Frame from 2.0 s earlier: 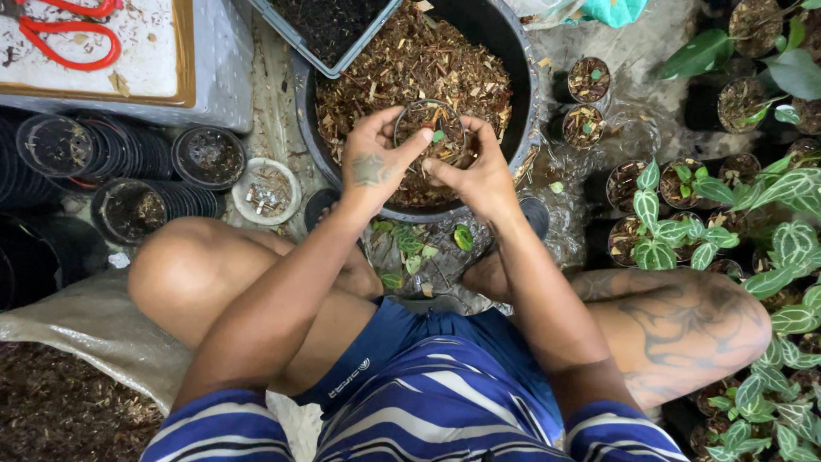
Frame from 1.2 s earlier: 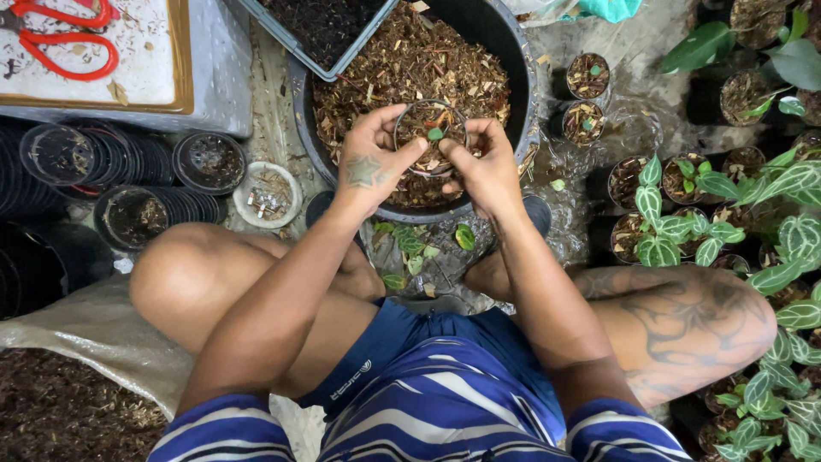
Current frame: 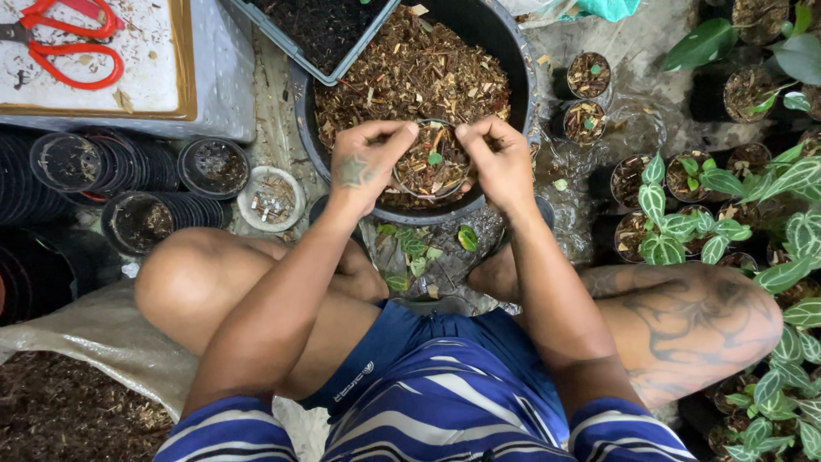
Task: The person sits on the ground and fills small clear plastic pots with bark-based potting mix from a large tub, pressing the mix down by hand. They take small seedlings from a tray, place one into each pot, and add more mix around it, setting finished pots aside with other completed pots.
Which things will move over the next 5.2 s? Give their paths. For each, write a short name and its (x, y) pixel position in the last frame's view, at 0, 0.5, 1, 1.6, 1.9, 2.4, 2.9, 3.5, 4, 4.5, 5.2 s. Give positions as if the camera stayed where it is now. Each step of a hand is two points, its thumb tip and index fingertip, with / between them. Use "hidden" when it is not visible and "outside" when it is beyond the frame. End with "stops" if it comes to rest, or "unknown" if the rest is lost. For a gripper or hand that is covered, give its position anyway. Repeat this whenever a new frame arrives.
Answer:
small plastic pot with bark mix and seedling: (431, 160) (446, 137) (430, 99) (450, 128) (441, 145) (423, 136) (397, 121) (419, 132) (419, 124) (424, 124) (428, 127)
left hand: (414, 129)/(414, 127) (410, 142)/(412, 121) (400, 124)/(399, 93) (426, 156)/(414, 111) (412, 136)/(414, 133) (395, 137)/(394, 141) (378, 134)/(375, 135) (396, 143)/(392, 145) (394, 139)/(393, 139) (395, 135)/(394, 136) (400, 136)/(399, 135)
right hand: (458, 129)/(462, 142) (481, 126)/(476, 113) (497, 134)/(479, 100) (485, 121)/(485, 118) (484, 124)/(479, 129) (462, 144)/(463, 141) (446, 174)/(442, 159) (441, 171)/(423, 148) (446, 173)/(413, 143) (458, 172)/(426, 136) (465, 133)/(469, 103)

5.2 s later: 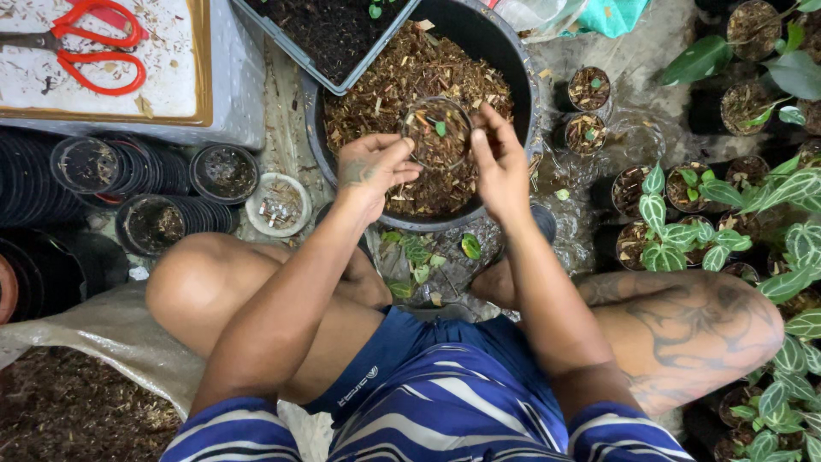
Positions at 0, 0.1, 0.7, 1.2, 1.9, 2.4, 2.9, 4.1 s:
small plastic pot with bark mix and seedling: (436, 133) (443, 136) (441, 131) (432, 151) (439, 161) (437, 174) (439, 152) (429, 107)
left hand: (410, 141)/(409, 141) (412, 140)/(412, 139) (426, 157)/(408, 115) (425, 145)/(409, 120) (421, 139)/(417, 133) (429, 147)/(421, 145) (411, 147)/(409, 132) (399, 125)/(395, 107)
right hand: (472, 139)/(476, 110) (468, 141)/(473, 112) (464, 138)/(470, 125) (458, 141)/(460, 138) (465, 133)/(463, 146) (453, 141)/(464, 155) (470, 140)/(462, 133) (456, 159)/(457, 150)

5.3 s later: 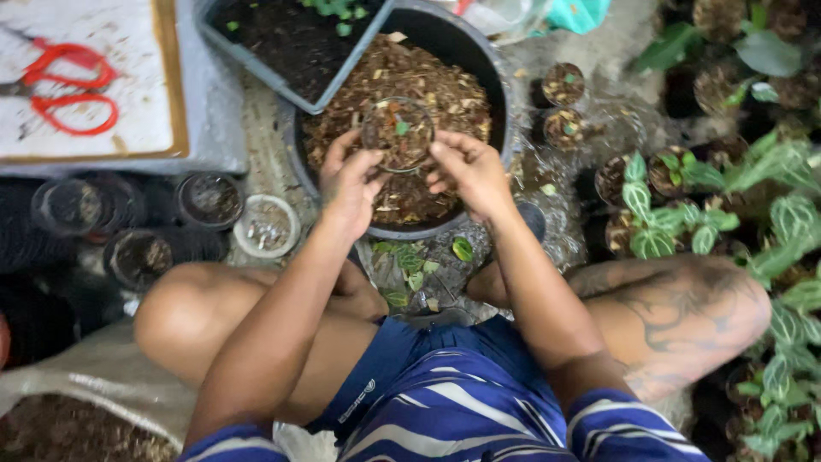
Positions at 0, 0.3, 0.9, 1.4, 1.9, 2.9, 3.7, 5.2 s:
small plastic pot with bark mix and seedling: (398, 133) (427, 129) (676, 48) (650, 59) (643, 57) hidden (642, 78) (642, 78)
left hand: (375, 156)/(364, 132) (400, 152)/(384, 124) (451, 262)/(468, 227) (485, 228)/(495, 190) (489, 220)/(500, 183) (467, 218)/(463, 186) (398, 196)/(394, 145) (447, 212)/(400, 157)
right hand: (438, 149)/(432, 139) (459, 146)/(455, 136) (675, 59)/(669, 58) (646, 69)/(639, 69) (643, 64)/(639, 63) (646, 21)/(652, 15) (437, 150)/(468, 106) (435, 143)/(456, 160)

